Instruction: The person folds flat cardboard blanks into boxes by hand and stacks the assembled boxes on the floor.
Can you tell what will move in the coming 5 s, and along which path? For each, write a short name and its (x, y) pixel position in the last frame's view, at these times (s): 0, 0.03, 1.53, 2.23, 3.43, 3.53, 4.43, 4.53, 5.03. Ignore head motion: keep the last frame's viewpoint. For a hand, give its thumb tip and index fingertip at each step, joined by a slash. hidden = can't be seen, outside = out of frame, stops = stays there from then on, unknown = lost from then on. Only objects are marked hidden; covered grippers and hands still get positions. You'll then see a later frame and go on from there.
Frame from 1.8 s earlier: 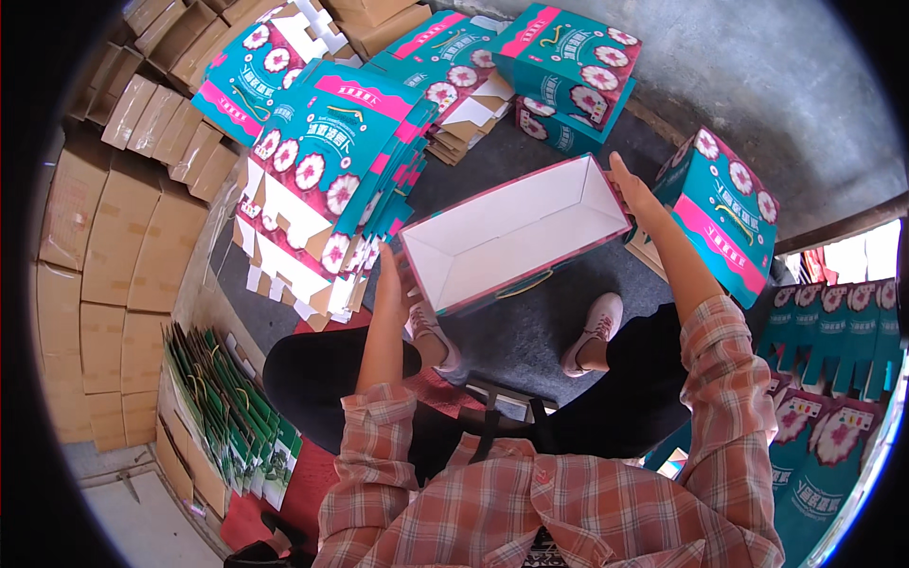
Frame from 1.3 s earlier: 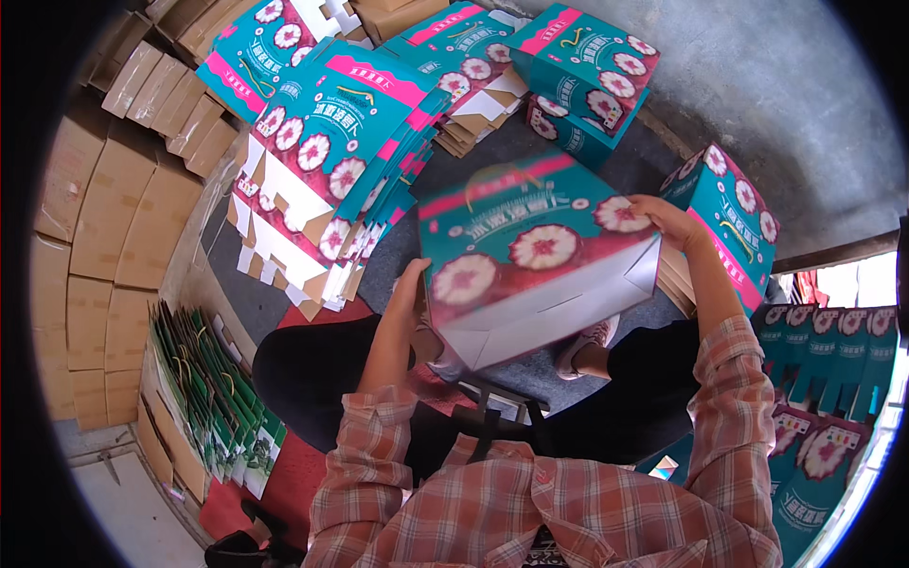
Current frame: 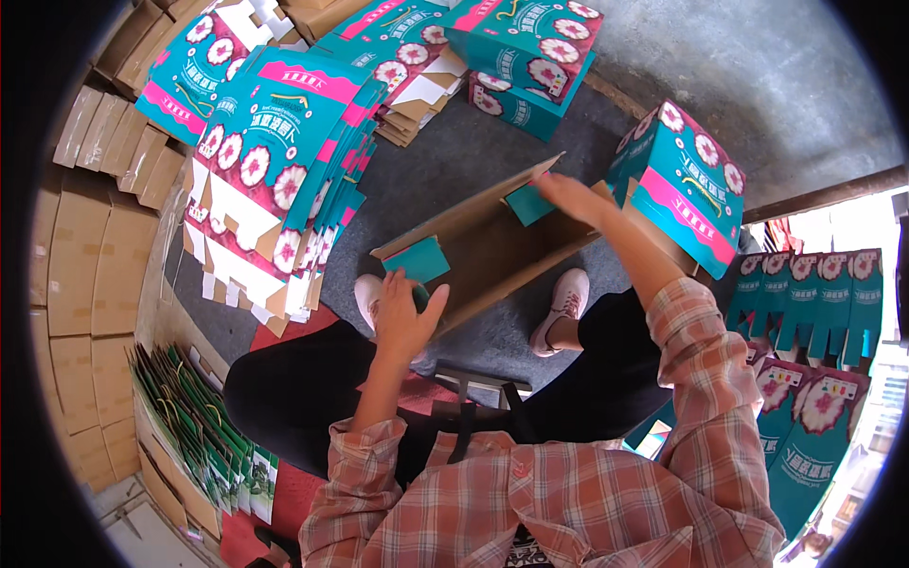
teal and pink cardboard box: (490, 248) (489, 247) (481, 259) (473, 254) (692, 141) (703, 166) (713, 167) stops
left hand: (436, 287)/(413, 281) (440, 286)/(414, 281) (434, 295)/(372, 269) (431, 294)/(376, 267) (617, 186)/(604, 138) (643, 195)/(633, 147) (341, 243)/(382, 201) (273, 299)/(310, 231) (268, 306)/(273, 300)
right hand: (533, 180)/(537, 182) (540, 167)/(540, 175) (516, 218)/(504, 178) (552, 258)/(548, 219) (730, 237)/(760, 227) (726, 256)/(748, 253) (691, 248)/(676, 238) (712, 209)/(692, 194) (544, 217)/(531, 203)

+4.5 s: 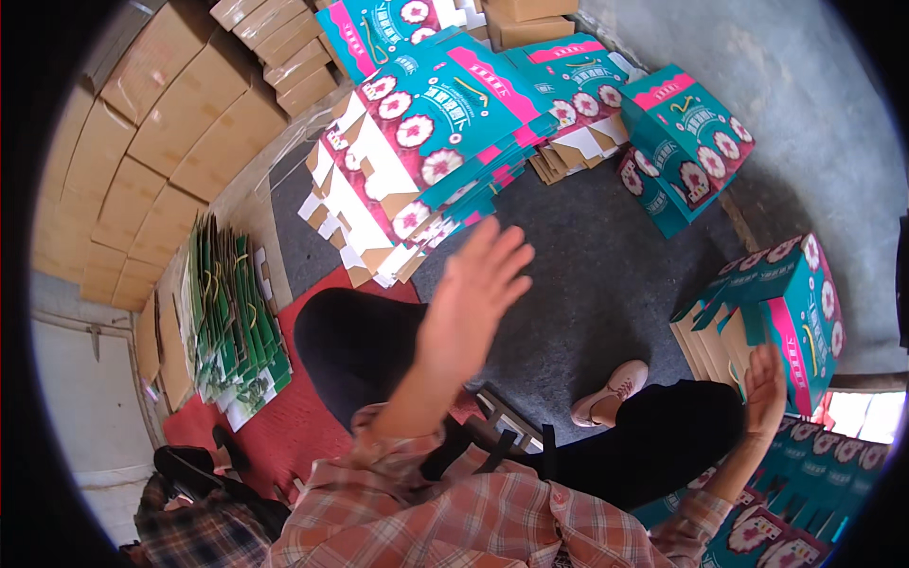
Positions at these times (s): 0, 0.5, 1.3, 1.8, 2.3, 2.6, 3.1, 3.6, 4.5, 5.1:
teal and pink cardboard box: (433, 116) (433, 116) (440, 113) (489, 124) (598, 267) (620, 266) (623, 276) (626, 282) (628, 291) (629, 290)
left hand: (443, 253)/(492, 217) (379, 252)/(384, 250) (394, 155)/(401, 150) (483, 174)/(487, 158) (598, 346)/(596, 333) (608, 338)/(591, 320) (575, 287)/(593, 237) (568, 346)/(597, 302) (579, 376)/(606, 321) (566, 394)/(593, 341)
right hand: (784, 361)/(774, 341) (664, 306)/(657, 290) (640, 327)/(635, 312) (666, 296)/(662, 277) (591, 276)/(628, 251) (627, 283)/(619, 267) (651, 267)/(643, 268) (669, 260)/(662, 259) (680, 229)/(682, 206) (689, 220)/(686, 195)

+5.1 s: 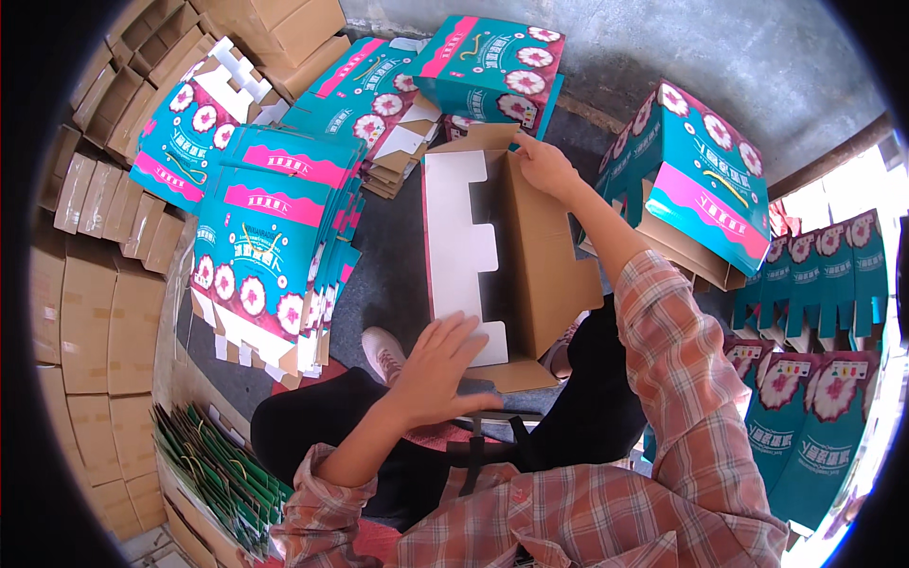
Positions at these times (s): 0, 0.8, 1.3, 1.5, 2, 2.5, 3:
teal and pink cardboard box: (504, 256) (495, 252) (454, 238) (444, 238) (452, 238) (446, 243) (464, 278)
left hand: (494, 393)/(488, 331) (518, 352)/(510, 319) (413, 288)/(387, 257) (432, 298)/(409, 257) (442, 305)/(429, 271) (441, 308)/(419, 270) (338, 287)/(367, 294)
right hand: (523, 154)/(508, 133) (526, 170)/(533, 162) (528, 190)/(545, 185) (502, 221)/(488, 176) (510, 252)/(487, 217) (503, 239)/(498, 207) (546, 154)/(538, 190)

